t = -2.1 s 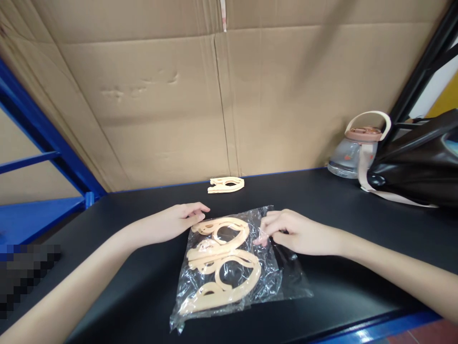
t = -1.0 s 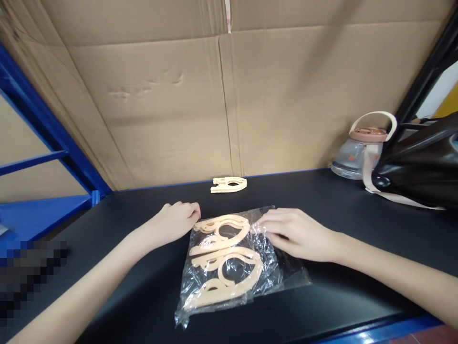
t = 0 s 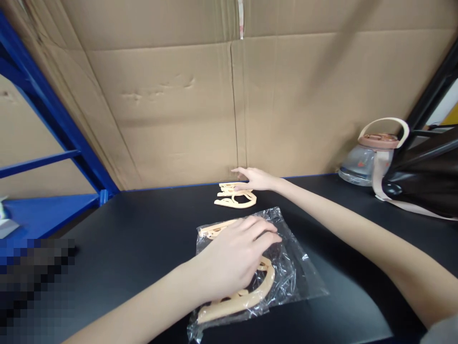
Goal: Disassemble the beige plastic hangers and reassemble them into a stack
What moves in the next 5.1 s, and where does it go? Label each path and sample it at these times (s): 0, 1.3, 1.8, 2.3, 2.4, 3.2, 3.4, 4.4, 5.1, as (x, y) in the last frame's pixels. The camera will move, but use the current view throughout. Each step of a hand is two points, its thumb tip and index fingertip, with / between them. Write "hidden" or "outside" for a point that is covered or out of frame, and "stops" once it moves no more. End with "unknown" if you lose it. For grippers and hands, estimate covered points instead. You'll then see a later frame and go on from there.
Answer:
clear plastic bag: (261, 272) (264, 281) (260, 288) (241, 285) (240, 287) (243, 279) (251, 275) (255, 283) (244, 279)
beige folding hanger: (237, 188) (306, 219) (288, 259) (278, 278) (276, 279) (266, 274) (277, 269) (259, 281) (246, 283)
bunch of beige folding hangers: (236, 277) (242, 279) (231, 281) (217, 267) (218, 267) (219, 275) (219, 244) (228, 274) (223, 264)
left hand: (260, 253)/(282, 247) (275, 238)/(278, 250) (279, 234)/(286, 244) (226, 233)/(235, 218) (227, 229)/(235, 220) (235, 231)/(241, 230) (269, 275)/(272, 281) (267, 230)/(266, 234) (239, 243)/(254, 234)
right hand: (234, 191)/(231, 172) (310, 231)/(287, 212) (295, 285)/(275, 258) (289, 314)/(265, 272) (287, 316)/(265, 276) (280, 300)/(258, 271) (290, 298)/(265, 266) (292, 273)/(276, 262) (282, 277)/(260, 261)

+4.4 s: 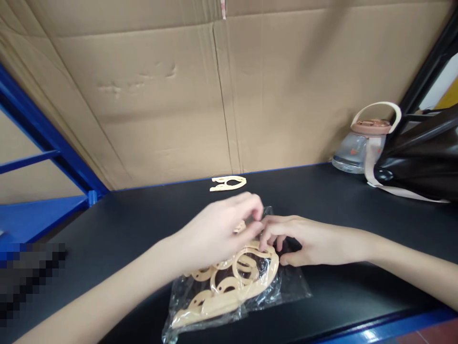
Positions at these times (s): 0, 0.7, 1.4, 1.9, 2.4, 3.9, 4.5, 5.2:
clear plastic bag: (236, 279) (231, 274) (230, 273) (229, 272) (228, 271) (241, 281) (241, 281) (245, 264)
beige folding hanger: (240, 277) (224, 281) (218, 283) (211, 286) (209, 295) stops
beige folding hanger: (229, 183) (229, 183) (229, 183) (229, 183) (229, 183) (272, 210) (265, 226) (298, 229)
bunch of beige folding hangers: (211, 270) (211, 259) (212, 257) (214, 253) (214, 251) (222, 258) stops
left hand: (254, 223)/(253, 227) (228, 238)/(244, 228) (231, 240)/(244, 227) (231, 240)/(243, 225) (231, 241)/(243, 223) (248, 246)/(237, 189) (247, 246)/(244, 201) (258, 268)/(270, 271)
right hand: (280, 264)/(265, 254) (269, 269)/(248, 254) (260, 283)/(248, 263) (252, 279)/(252, 265) (263, 250)/(263, 242) (286, 228)/(274, 192) (278, 242)/(266, 195) (314, 248)/(291, 217)

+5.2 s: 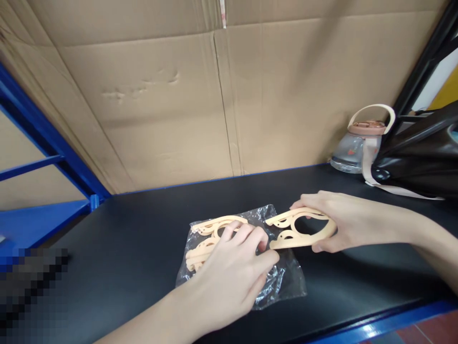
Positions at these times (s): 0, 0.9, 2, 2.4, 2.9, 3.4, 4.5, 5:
clear plastic bag: (250, 263) (236, 277) (237, 277) (237, 277) (236, 275) (235, 275) (233, 277) (241, 275)
beige folding hanger: (301, 227) (253, 247) (247, 254) (248, 252) (249, 256) (228, 267) (222, 259) (226, 256)
bunch of beige folding hangers: (213, 241) (216, 261) (216, 262) (215, 262) (216, 261) (217, 259) (215, 266) (220, 269)
left hand: (263, 266)/(275, 269) (228, 223)/(238, 217) (229, 217)/(239, 218) (229, 223)/(239, 218) (225, 218)/(238, 218) (217, 219)/(232, 212) (207, 283)/(237, 229) unknown
right hand: (316, 245)/(293, 216) (269, 274)/(272, 234) (281, 259)/(273, 249) (283, 257)/(275, 249) (282, 265)/(281, 262) (274, 261)/(251, 243) (284, 292)/(252, 266) (277, 264)/(255, 239)

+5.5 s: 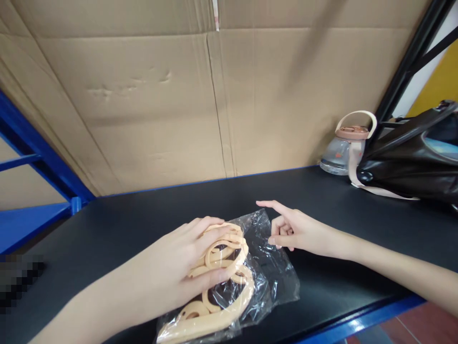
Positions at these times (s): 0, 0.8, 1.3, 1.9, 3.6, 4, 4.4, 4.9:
clear plastic bag: (240, 277) (259, 281) (242, 278) (251, 272) hidden (245, 189) stops
beige folding hanger: (215, 306) (226, 298) (232, 295) (238, 298) hidden hidden hidden hidden
beige folding hanger: (220, 256) (222, 263) (223, 267) (228, 268) hidden hidden hidden hidden
bunch of beige folding hangers: (216, 275) (224, 277) (227, 278) (233, 281) hidden (243, 188) stops
left hand: (228, 270)/(239, 238) (259, 259)/(265, 254) (273, 228)/(258, 235) (271, 227)/(274, 224) (305, 339)/(312, 322) (238, 239)/(236, 216) (229, 235)/(227, 214) (229, 234)/(227, 215)
right hand: (269, 242)/(256, 204) (259, 226)/(247, 210) (282, 232)/(272, 227) (292, 239)/(297, 232) unknown

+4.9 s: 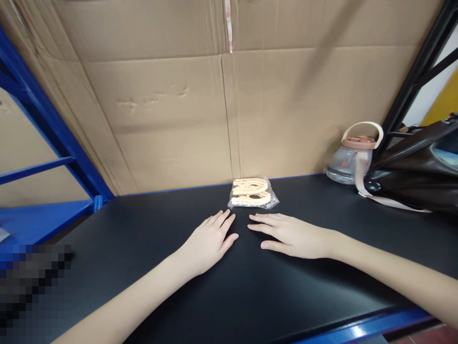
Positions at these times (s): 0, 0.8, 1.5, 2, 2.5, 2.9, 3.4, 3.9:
clear plastic bag: (253, 194) (252, 193) (245, 194) (232, 210) (253, 211) (247, 210) (213, 194) (295, 184)
bunch of beige folding hangers: (250, 192) (250, 192) (236, 193) (225, 206) (247, 208) (253, 207) (292, 204) (297, 228)
left hand: (237, 235)/(235, 217) (226, 182)/(225, 188) (231, 184)/(229, 184) (216, 191)/(219, 194) (227, 192)/(237, 198) (220, 192)/(226, 191) (191, 191)/(196, 188) (281, 172)/(282, 175)
right hand: (263, 248)/(248, 228) (261, 183)/(266, 180) (273, 189)/(274, 184) (259, 218)/(254, 219) (264, 193)/(252, 191) (264, 189)/(256, 186) (298, 194)/(294, 201) (300, 214)/(297, 221)

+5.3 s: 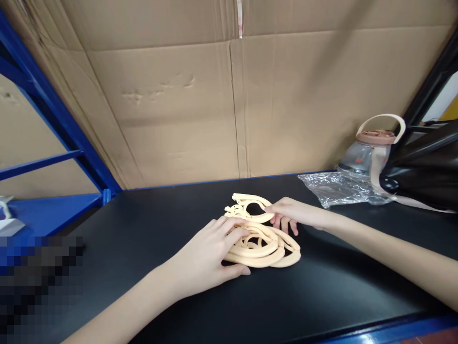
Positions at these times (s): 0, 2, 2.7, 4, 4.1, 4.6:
bunch of beige folding hangers: (261, 237) (271, 246) stops
beige plastic hanger: hidden (307, 232) (322, 207) (245, 179) (244, 178) (235, 179)
left hand: (250, 272)/(257, 240) (247, 185)/(244, 192) (236, 196)/(236, 191) (248, 163)/(250, 169) (247, 163)/(247, 169) (238, 188)/(243, 188)
right hand: (261, 210)/(271, 226) (256, 186)/(253, 190) (267, 156)/(268, 163) (259, 179)/(254, 179) (255, 178)/(251, 176) (245, 174)/(247, 179)

